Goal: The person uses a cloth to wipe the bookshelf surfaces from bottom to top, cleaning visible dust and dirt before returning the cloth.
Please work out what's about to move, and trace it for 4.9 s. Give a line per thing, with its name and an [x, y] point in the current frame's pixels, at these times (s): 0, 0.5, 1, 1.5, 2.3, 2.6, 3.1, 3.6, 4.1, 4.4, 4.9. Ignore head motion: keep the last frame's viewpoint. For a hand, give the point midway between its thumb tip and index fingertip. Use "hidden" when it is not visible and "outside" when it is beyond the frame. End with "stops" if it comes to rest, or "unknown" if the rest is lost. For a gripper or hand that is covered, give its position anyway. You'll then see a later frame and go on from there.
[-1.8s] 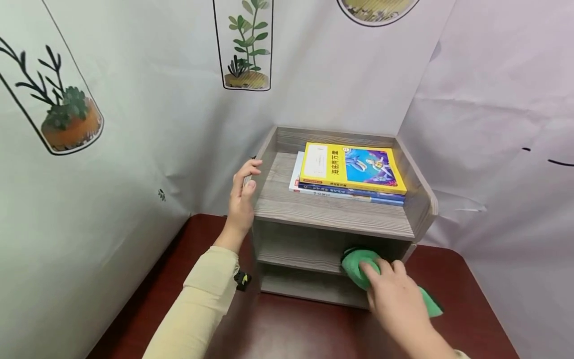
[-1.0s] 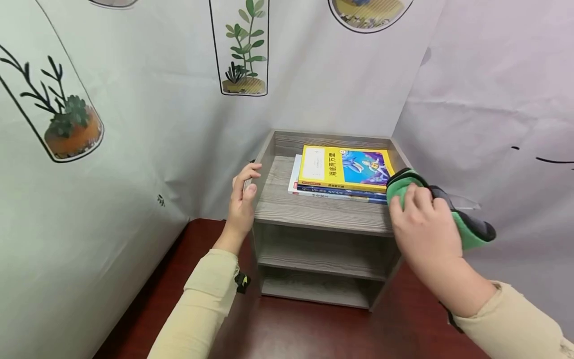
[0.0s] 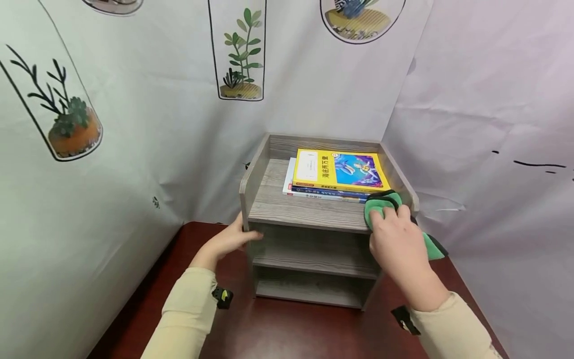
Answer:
green cloth with black trim: [391, 212] [377, 211] [385, 211] [370, 208] [357, 205] [353, 205] [344, 204] [333, 202] [322, 201] [314, 199] [304, 198]
right hand: [378, 227] [360, 223] [368, 223] [354, 220] [341, 220] [334, 219] [327, 219] [316, 218] [305, 216] [297, 216] [287, 216]

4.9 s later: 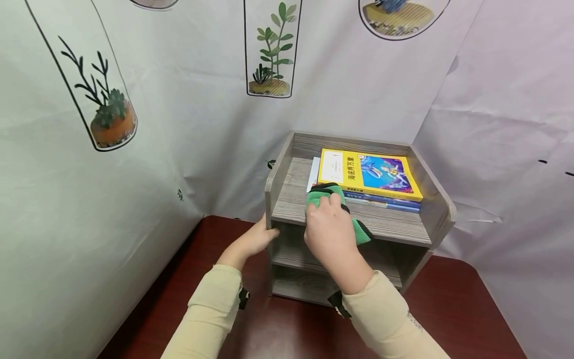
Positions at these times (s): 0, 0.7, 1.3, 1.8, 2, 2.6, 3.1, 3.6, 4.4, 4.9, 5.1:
green cloth with black trim: [330, 200] [306, 198] [282, 205] [278, 217] [279, 207] [285, 191] [289, 177] [293, 169] [281, 191] [312, 137] [316, 127]
left hand: [271, 216] [272, 216] [276, 210] [286, 206] [284, 212] [271, 219] [272, 219] [272, 220] [274, 217] [271, 222] [272, 223]
right hand: [311, 218] [287, 214] [283, 189] [280, 202] [275, 196] [283, 174] [287, 163] [291, 159] [277, 186] [314, 145] [309, 140]

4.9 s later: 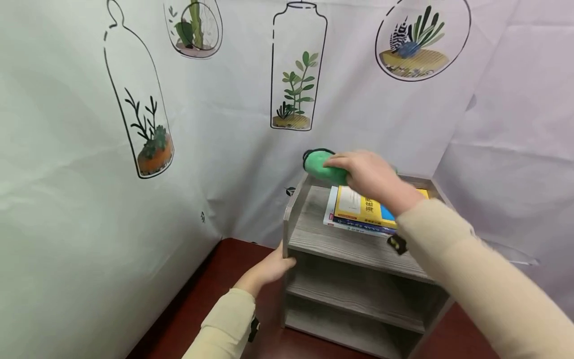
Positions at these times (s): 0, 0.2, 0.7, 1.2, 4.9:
green cloth with black trim: [330, 167] [334, 157] [334, 160] [347, 164] hidden
right hand: [332, 174] [327, 168] [330, 180] [342, 181] unknown

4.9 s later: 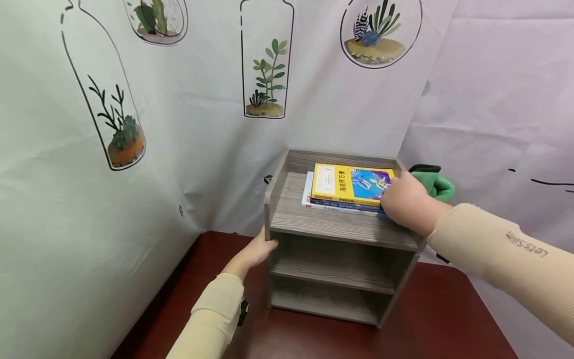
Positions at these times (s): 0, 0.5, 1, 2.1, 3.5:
green cloth with black trim: hidden [425, 203] [423, 218] [466, 255] hidden

